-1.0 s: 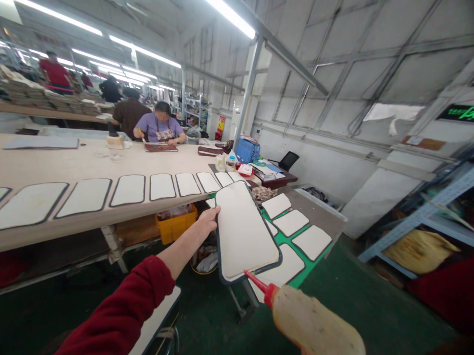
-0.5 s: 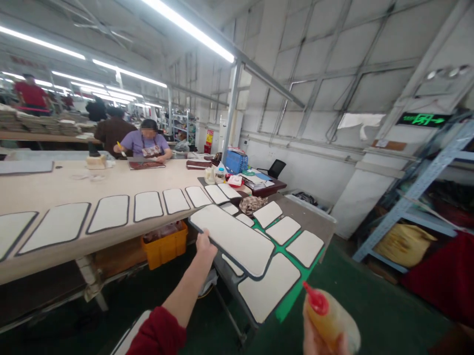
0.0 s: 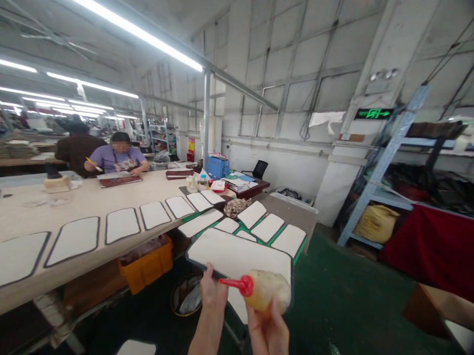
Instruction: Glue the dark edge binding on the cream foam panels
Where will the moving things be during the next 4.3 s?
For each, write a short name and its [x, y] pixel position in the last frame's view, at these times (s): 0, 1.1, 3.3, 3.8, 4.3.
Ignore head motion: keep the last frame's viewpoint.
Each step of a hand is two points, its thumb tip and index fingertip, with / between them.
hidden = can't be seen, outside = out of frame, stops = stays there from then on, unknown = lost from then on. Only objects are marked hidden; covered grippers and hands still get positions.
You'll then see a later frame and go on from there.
cream foam panel with dark edge binding: [238, 260] [204, 270] [170, 289] [181, 301] [186, 302]
glue squeeze bottle with red nozzle: [265, 291] [296, 322] [332, 307] [325, 306] [309, 301]
left hand: [214, 259]/[216, 249] [218, 251]/[225, 246] [187, 263]/[202, 255] [194, 262]/[205, 261] [197, 259]/[206, 260]
right hand: [275, 293]/[273, 282] [313, 316]/[307, 298] [329, 314]/[338, 284] [310, 323]/[332, 291] [296, 316]/[314, 285]

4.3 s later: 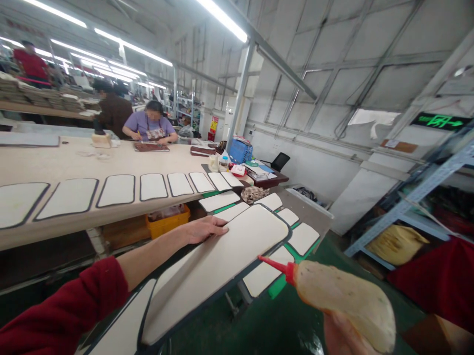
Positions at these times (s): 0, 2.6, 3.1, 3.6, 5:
cream foam panel with dark edge binding: [218, 264] [223, 248] [223, 246] [216, 254] [213, 256]
glue squeeze bottle with red nozzle: [339, 296] hidden hidden [327, 264] [354, 283]
left hand: [232, 232]/[235, 235] [228, 221]/[224, 223] [232, 218]/[225, 220] [229, 219]/[223, 223] [229, 215]/[226, 218]

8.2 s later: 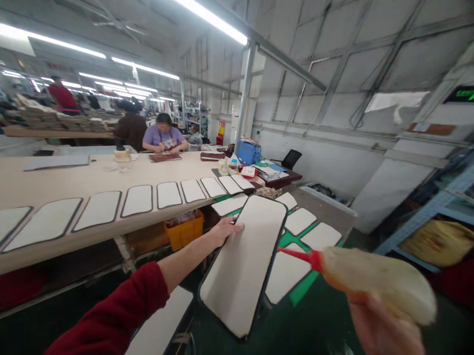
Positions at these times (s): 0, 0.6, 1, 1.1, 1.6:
cream foam panel with dark edge binding: [244, 258] [258, 263] [280, 281] [287, 284] [370, 337]
glue squeeze bottle with red nozzle: hidden [313, 287] [344, 293] [345, 324] outside
left hand: [251, 225]/[244, 223] [263, 229]/[255, 227] [290, 243]/[281, 239] [298, 247]/[289, 242] [381, 290]/[355, 274]

